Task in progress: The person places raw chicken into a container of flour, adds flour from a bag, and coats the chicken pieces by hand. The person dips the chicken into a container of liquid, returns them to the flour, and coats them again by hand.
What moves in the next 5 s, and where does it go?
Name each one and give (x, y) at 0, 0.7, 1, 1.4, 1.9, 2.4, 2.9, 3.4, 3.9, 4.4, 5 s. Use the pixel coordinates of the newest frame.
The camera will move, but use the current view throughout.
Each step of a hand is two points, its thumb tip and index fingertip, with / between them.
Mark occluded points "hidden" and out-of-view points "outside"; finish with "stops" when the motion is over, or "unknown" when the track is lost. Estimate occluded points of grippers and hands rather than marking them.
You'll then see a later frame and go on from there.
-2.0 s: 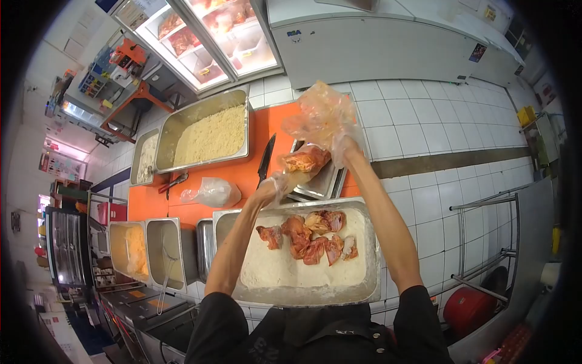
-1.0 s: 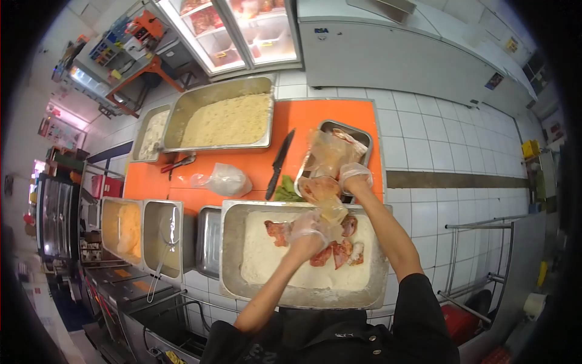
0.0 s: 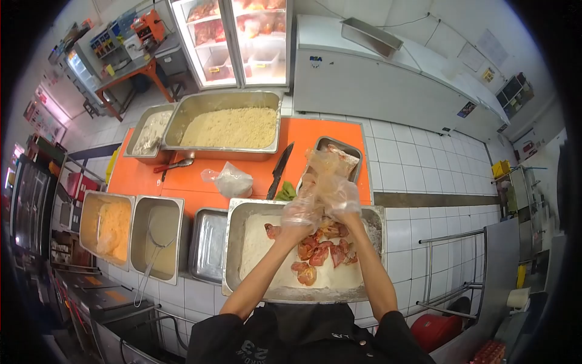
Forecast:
clear plastic chicken bag: (316, 189) (328, 163) (326, 158) (342, 139) (325, 190) (313, 228) (312, 251) (274, 251) (314, 192) (327, 174) (327, 174)
left hand: (318, 206)/(314, 194) (337, 187)/(333, 175) (340, 179)/(338, 173) (360, 169)/(355, 162) (289, 222)/(288, 215) (293, 258)/(306, 252) (289, 256)/(294, 253) (295, 264)/(284, 255) (308, 219)/(305, 215) (290, 249)/(288, 237) (315, 266)/(311, 263)
right hand: (326, 192)/(336, 183) (331, 183)/(336, 187) (335, 175)/(341, 181) (348, 129)/(351, 141) (363, 134)/(364, 161) (311, 282)/(328, 256) (382, 235)/(373, 245) (342, 263)/(335, 268) (378, 190)/(377, 180) (342, 218)/(345, 214) (322, 251)/(309, 239)

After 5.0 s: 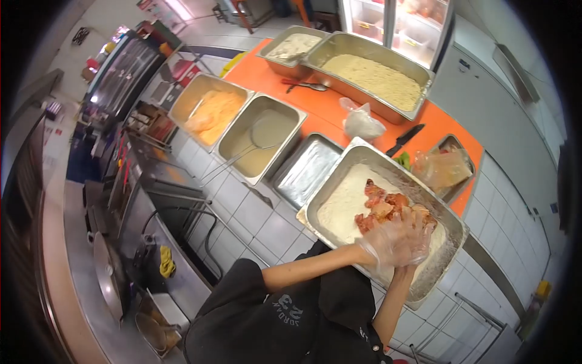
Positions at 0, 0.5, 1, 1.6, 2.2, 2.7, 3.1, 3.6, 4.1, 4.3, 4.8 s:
clear bag of flour: (362, 123) (362, 123) (362, 123) (355, 119) (357, 150) (380, 209) (395, 214) (373, 210) (377, 225) (372, 219) (377, 205)
left hand: (404, 238)/(401, 234) (391, 269)/(392, 265) (281, 159)/(283, 159) (283, 160)/(285, 160) (317, 137)/(348, 136) (391, 211)/(386, 185) (419, 223)/(420, 197) (394, 221)/(391, 194) (390, 224)/(388, 197) (362, 203)/(357, 184) (365, 198)/(365, 172)
right hand: (419, 228)/(413, 211) (421, 236)/(419, 229) (358, 132)/(367, 125) (351, 113)/(353, 104) (375, 171)/(386, 164) (408, 239)/(403, 238) (414, 241)/(410, 238) (398, 238)/(397, 234) (403, 251)/(402, 249) (409, 251)/(409, 252) (384, 230)/(388, 230)

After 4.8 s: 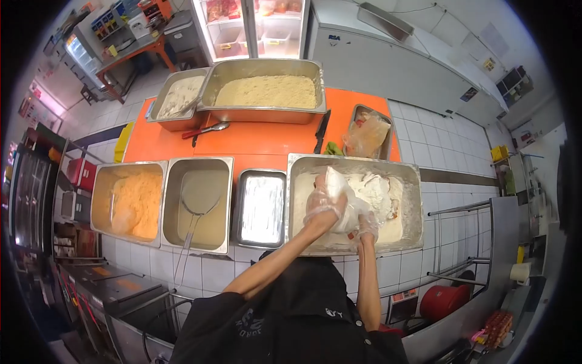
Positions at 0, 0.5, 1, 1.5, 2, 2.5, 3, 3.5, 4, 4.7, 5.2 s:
clear bag of flour: (340, 198) (344, 200) (331, 195) (247, 186) (253, 194) (256, 201) stops
pile of raw chicken pieces: (373, 198) (373, 198) (373, 198) (373, 198) (373, 198) (373, 198) (342, 204) (341, 209) (337, 217) (338, 217) (335, 224)
left hand: (346, 200)/(330, 180) (319, 195)/(306, 185) (268, 219)/(265, 208) (225, 244)/(223, 237) (250, 234)/(246, 227) (339, 219)/(336, 218) (399, 219)/(400, 209) (368, 198)/(358, 175) (332, 200)/(324, 200) (348, 188)/(340, 189) (330, 204)/(323, 206)
right hand: (360, 213)/(361, 210) (379, 196)/(383, 198) (341, 183)/(344, 179) (250, 160)/(251, 152) (252, 183)/(251, 181) (360, 184)/(356, 186) (406, 190)/(397, 189) (372, 194)/(369, 197) (383, 208)/(388, 202) (377, 188)/(379, 185) (388, 209)/(385, 206)

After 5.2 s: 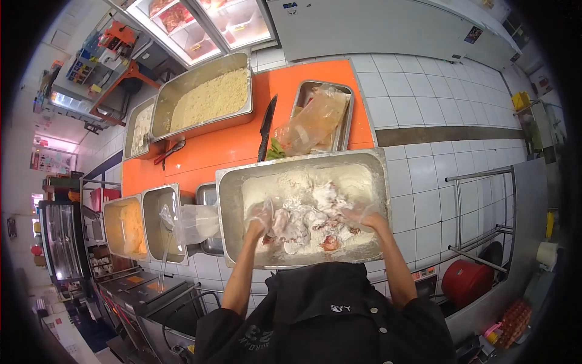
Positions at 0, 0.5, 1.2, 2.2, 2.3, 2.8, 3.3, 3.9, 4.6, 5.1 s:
pile of raw chicken pieces: (307, 218) (316, 211) (319, 211) (312, 213) (310, 212) (311, 210) (311, 207) (308, 207) (314, 208) (310, 213)
left hand: (276, 209)/(271, 211) (298, 203)/(301, 198) (301, 208)/(304, 204) (280, 193)/(276, 200) (280, 202)/(278, 206) (293, 201)/(293, 201) (310, 212)/(293, 200) (285, 214)/(284, 209) (297, 188)/(294, 182) (273, 213)/(274, 212)
right hand: (343, 211)/(345, 203) (321, 220)/(323, 211) (333, 202)/(335, 198) (336, 197)/(340, 192) (329, 193)/(337, 189) (349, 197)/(344, 193) (324, 198)/(332, 197) (332, 202)/(329, 202) (328, 187)/(326, 184) (346, 203)/(344, 204)

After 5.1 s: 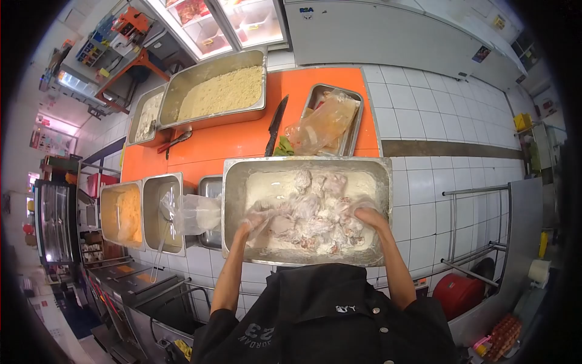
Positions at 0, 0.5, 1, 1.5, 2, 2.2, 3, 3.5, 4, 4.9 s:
left hand: (277, 209)/(278, 209) (291, 207)/(295, 211) (313, 218)/(312, 208) (287, 188)/(286, 193) (272, 196)/(273, 204) (295, 211)/(298, 207) (299, 175)/(298, 179) (288, 212)/(292, 212) (273, 208)/(274, 213) (297, 183)/(291, 180)
right hand: (350, 205)/(348, 206) (345, 194)/(333, 195) (339, 216)/(335, 212) (341, 187)/(341, 185) (356, 203)/(352, 203) (346, 218)/(344, 216) (327, 188)/(325, 184) (335, 207)/(334, 204) (341, 206)/(340, 204) (326, 179)/(325, 177)

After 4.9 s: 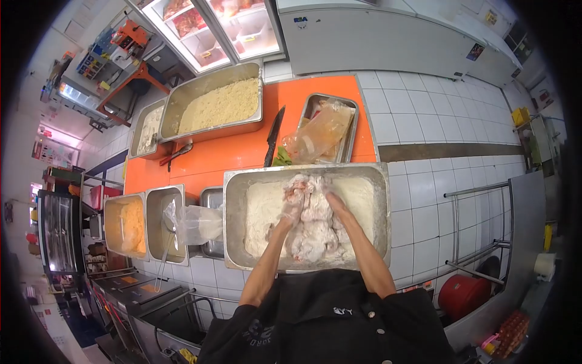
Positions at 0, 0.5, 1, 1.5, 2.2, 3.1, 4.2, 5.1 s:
pile of raw chicken pieces: (311, 218) (307, 224) (305, 225) (311, 223) (292, 226) (301, 223) stops
left hand: (295, 192)/(290, 190) (275, 207)/(272, 202) (266, 202)/(262, 201) (295, 211)/(293, 212) (331, 229)/(329, 219) (277, 194)/(274, 197) (281, 198)/(280, 196) (279, 210)/(274, 210)
right hand: (324, 186)/(323, 185) (320, 198)/(319, 197) (336, 204)/(334, 201) (331, 198)/(324, 197) (321, 189)/(311, 185) (326, 211)/(334, 206) (330, 207)/(333, 194) (302, 199)/(308, 192)

